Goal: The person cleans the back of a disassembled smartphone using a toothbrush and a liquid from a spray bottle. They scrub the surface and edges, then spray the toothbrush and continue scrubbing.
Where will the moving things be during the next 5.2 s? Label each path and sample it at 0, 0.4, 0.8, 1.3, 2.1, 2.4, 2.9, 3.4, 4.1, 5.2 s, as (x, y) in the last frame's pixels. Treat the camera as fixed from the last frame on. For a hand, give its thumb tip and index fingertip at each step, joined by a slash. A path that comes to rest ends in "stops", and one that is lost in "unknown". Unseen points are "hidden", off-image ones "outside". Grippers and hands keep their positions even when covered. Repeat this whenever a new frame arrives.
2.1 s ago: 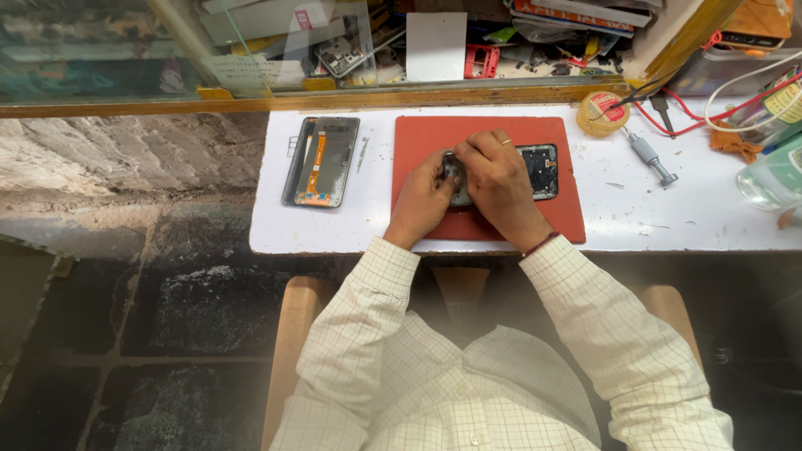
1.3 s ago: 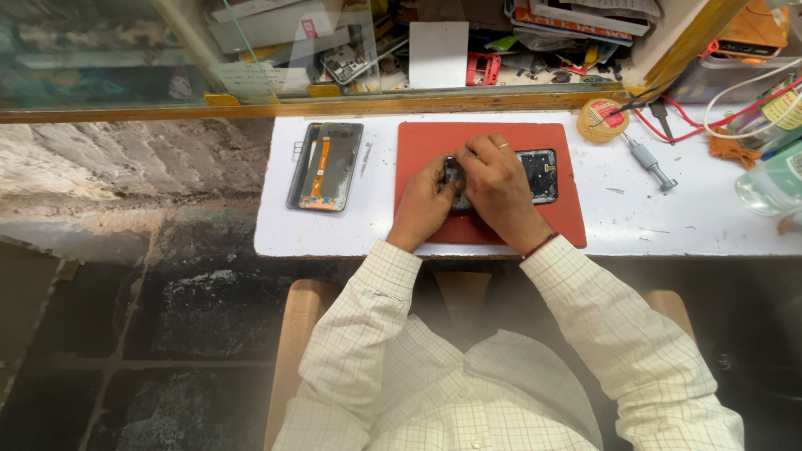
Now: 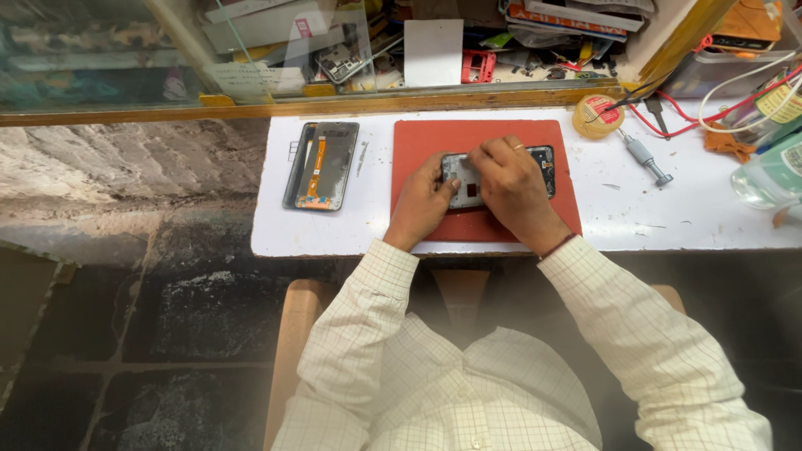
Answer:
disassembled smartphone body: (497, 177) (500, 180) (497, 178) (463, 132) (428, 155) (429, 158) (425, 157) (409, 177) hidden (219, 221)
red work mat: (484, 179) (484, 179) (484, 179) (484, 179) (484, 179) (484, 179) (484, 179) (492, 193) (52, 412) (505, 175)
small metal razor blade: hidden hidden hidden (608, 173) (562, 186) (574, 190) (668, 199) (699, 205) stops
left hand: (460, 181)/(458, 157) (458, 184)/(460, 166) (458, 181)/(458, 159) (422, 156)/(421, 134) (388, 183)/(382, 160) (388, 184)/(383, 162) (384, 185)/(382, 165) (365, 207)/(368, 188) (9, 409)/outside (177, 267)/(160, 242)
right hand: (486, 165)/(474, 159) (474, 167)/(465, 159) (485, 166)/(481, 161) (607, 174)/(614, 168) (595, 179)/(596, 171) (562, 196)/(562, 182) (644, 186)/(653, 182) (544, 195)/(535, 185) outside (582, 161)/(581, 151)

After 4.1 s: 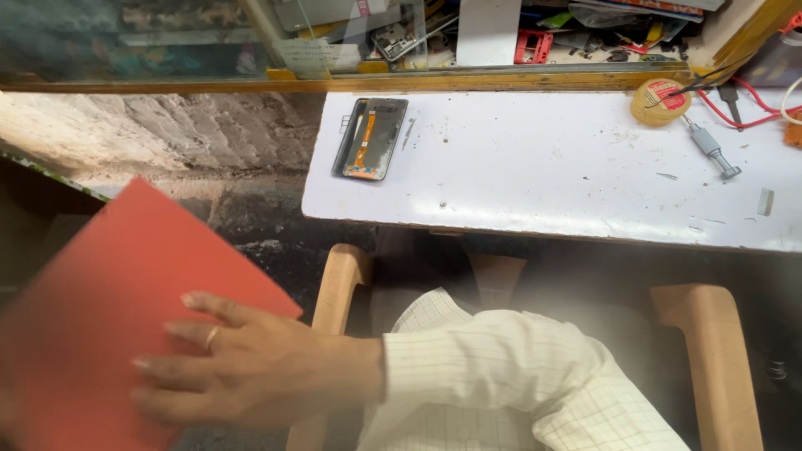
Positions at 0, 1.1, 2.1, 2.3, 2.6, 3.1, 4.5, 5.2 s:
disassembled smartphone body: hidden (272, 180) (528, 143) (534, 149) stops
red work mat: (132, 323) (552, 157) (537, 149) stops
white and purple toothbrush: hidden hidden hidden hidden hidden (698, 252) (517, 164) (560, 163)
left hand: (98, 331)/(90, 326) (235, 218)/(223, 195) (501, 141)/(486, 133) (508, 164)/(480, 138) (505, 184)/(490, 127) (579, 285)/(564, 200) (500, 182)/(465, 105) (499, 181)/(462, 104)
right hand: (192, 401)/(134, 398) (640, 146)/(641, 136) (794, 103)/outside unknown

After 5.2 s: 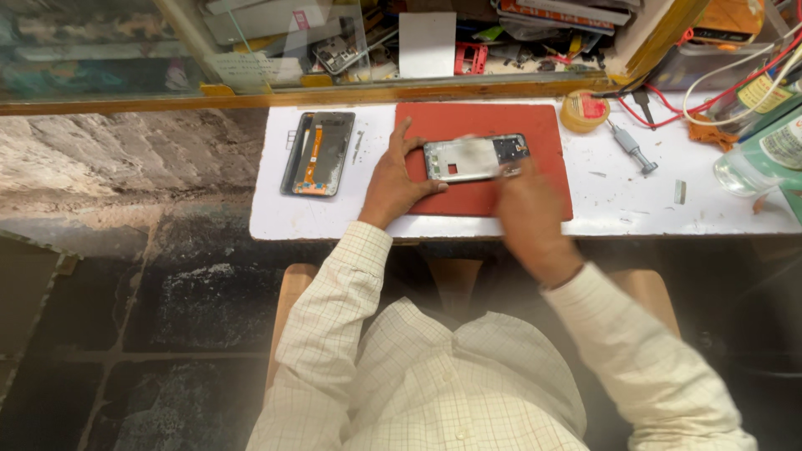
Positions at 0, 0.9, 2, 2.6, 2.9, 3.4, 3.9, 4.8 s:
white and purple toothbrush: (501, 169) (554, 154) (548, 184) (508, 167) (442, 175) (459, 206) (542, 202) (483, 165)
left hand: (446, 190)/(405, 117) (447, 186)/(408, 118) (445, 183)/(412, 128) (442, 188)/(412, 122) (439, 186)/(405, 118) (439, 191)/(417, 124) (439, 188)/(417, 128) (440, 187)/(410, 123)
right hand: (504, 171)/(504, 173) (568, 166)/(560, 151) (563, 210)/(554, 187) (510, 181)/(513, 178) (447, 193)/(444, 184) (480, 223)/(466, 205) (547, 227)/(544, 208) (483, 177)/(487, 177)

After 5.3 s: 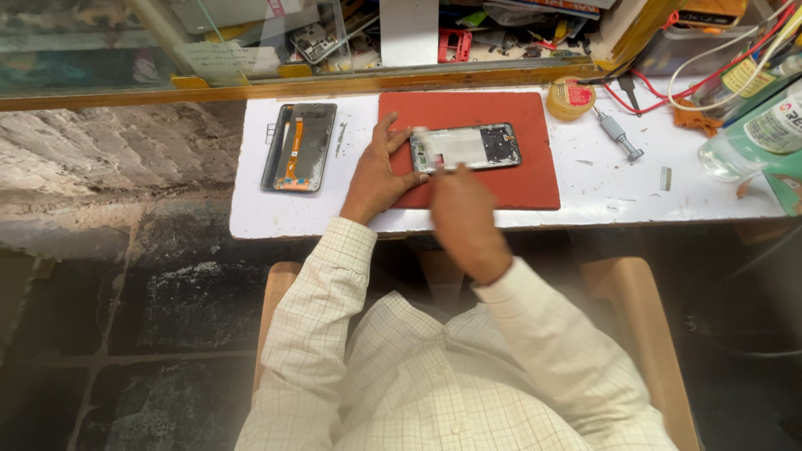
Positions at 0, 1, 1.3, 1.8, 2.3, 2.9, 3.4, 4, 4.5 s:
white and purple toothbrush: (441, 167) (532, 151) (536, 186) (531, 160) (526, 154) (431, 194) (446, 185) (408, 260) (443, 221)
left hand: (429, 178)/(395, 114) (428, 180)/(396, 116) (427, 178)/(397, 122) (429, 178)/(399, 123) (428, 179)/(398, 124) (422, 180)/(403, 124) (427, 187)/(398, 121) (353, 147)/(354, 122) (355, 142)/(361, 126)
right hand: (446, 185)/(442, 183) (541, 161)/(537, 156) (547, 210)/(543, 188) (539, 177)/(538, 163) (535, 167)/(533, 156) (448, 223)/(442, 199) (472, 203)/(451, 184) (453, 271)/(423, 253) (478, 244)/(453, 223)

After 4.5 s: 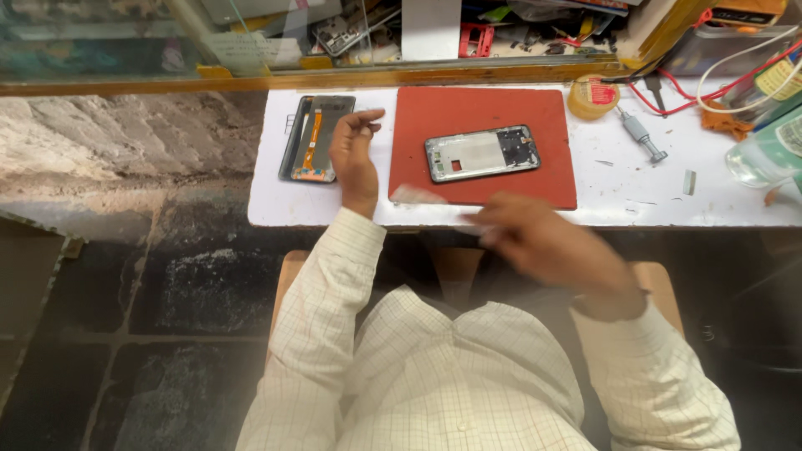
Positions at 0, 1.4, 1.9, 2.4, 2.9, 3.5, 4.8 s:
disassembled smartphone body: (481, 154) (295, 118) (299, 126) (316, 116) (324, 127) (326, 130) (396, 164)
white and purple toothbrush: (457, 215) (455, 168) (432, 216) (454, 228) (522, 186) (396, 306) (594, 131)
left hand: (372, 133)/(379, 117) (322, 161)/(249, 117) (328, 163)/(251, 116) (342, 161)/(265, 112) (349, 171)/(268, 121) (351, 176)/(268, 123) (401, 181)/(362, 147)
right hand: (492, 240)/(468, 218) (473, 199)/(457, 183) (430, 242)/(420, 234) (476, 280)/(439, 245) (504, 242)/(488, 219) (459, 270)/(442, 254) (576, 166)/(578, 156)

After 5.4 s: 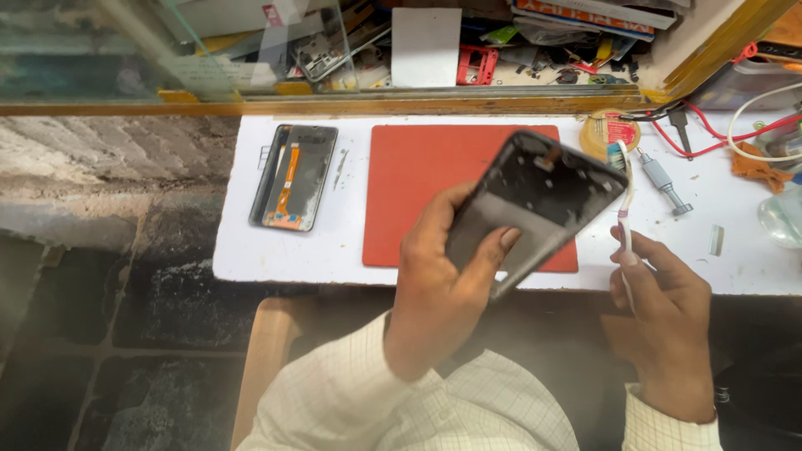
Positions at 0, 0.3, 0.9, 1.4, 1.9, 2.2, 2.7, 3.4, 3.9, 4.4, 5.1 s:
disassembled smartphone body: (533, 215) (542, 270) (449, 118) (445, 126) (439, 133) (436, 145) (443, 177) (431, 165) (430, 160) (435, 163) (439, 162)
white and purple toothbrush: (623, 214) (629, 226) (569, 156) (549, 165) (566, 168) (564, 176) (564, 176) (564, 176) (556, 145) hidden hidden
left hand: (508, 243)/(485, 196) (480, 276)/(489, 261) (435, 101)/(430, 87) (445, 95)/(443, 83) (434, 100)/(427, 81) (420, 95)/(434, 79) (376, 112)/(451, 117) (363, 110)/(436, 95) (360, 106)/(432, 88) (365, 107)/(435, 88) (372, 106)/(443, 92)
right hand: (625, 256)/(617, 237) (630, 266)/(625, 242) (567, 191)/(577, 174) (552, 193)/(557, 180) (578, 192)/(585, 181) (609, 198)/(624, 181) (677, 254)/(694, 238) outside (552, 146)/(555, 134) outside outside

